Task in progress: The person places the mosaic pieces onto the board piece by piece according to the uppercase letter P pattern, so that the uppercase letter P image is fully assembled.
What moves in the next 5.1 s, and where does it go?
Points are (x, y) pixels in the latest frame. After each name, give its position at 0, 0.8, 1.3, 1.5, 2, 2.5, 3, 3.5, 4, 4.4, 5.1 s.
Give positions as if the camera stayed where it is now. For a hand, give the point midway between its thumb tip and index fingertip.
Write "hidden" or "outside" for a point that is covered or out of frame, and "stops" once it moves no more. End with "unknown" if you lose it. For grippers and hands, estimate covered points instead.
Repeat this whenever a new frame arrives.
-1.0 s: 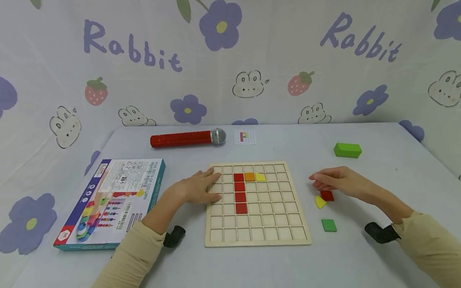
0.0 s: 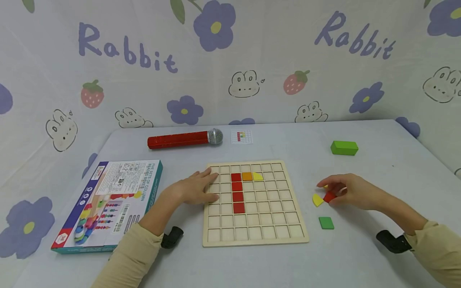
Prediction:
red square tile: (329, 196) (300, 198) (266, 206) (260, 207) (242, 218) stops
green square tile: (326, 222) (326, 222) (326, 222) (326, 222) (326, 222) (326, 222) (326, 222) (326, 222) (326, 219) (328, 216) (296, 195)
right hand: (318, 191) (296, 192) (266, 198) (260, 200) (245, 209) (247, 206) (284, 192) (309, 202) (314, 211) (315, 208) (292, 189)

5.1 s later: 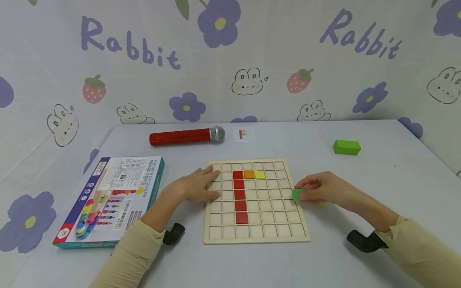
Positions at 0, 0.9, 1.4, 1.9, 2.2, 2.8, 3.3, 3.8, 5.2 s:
green square tile: (297, 194) (253, 193) stops
yellow quarter-circle tile: (321, 203) (321, 203) (321, 203) (321, 203) (321, 203) (321, 203) (320, 200) (324, 188) (266, 192)
right hand: (294, 189) (255, 187) (255, 184) (276, 173) (295, 172) (312, 188) (312, 195) (315, 186) (265, 184)

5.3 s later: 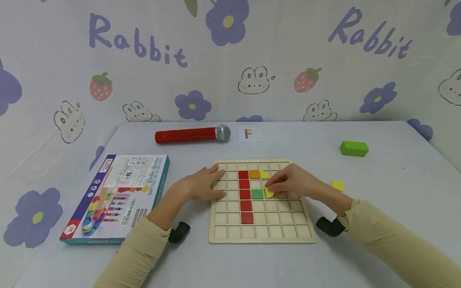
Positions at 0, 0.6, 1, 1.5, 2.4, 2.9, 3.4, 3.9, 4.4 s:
yellow square tile: (338, 186) (338, 186) (338, 186) (338, 186) (338, 185) (341, 185) (327, 177) (286, 178) hidden
right hand: (269, 184) (270, 183) (273, 176) (302, 163) (327, 178) (329, 181) (320, 173) (285, 173) unknown

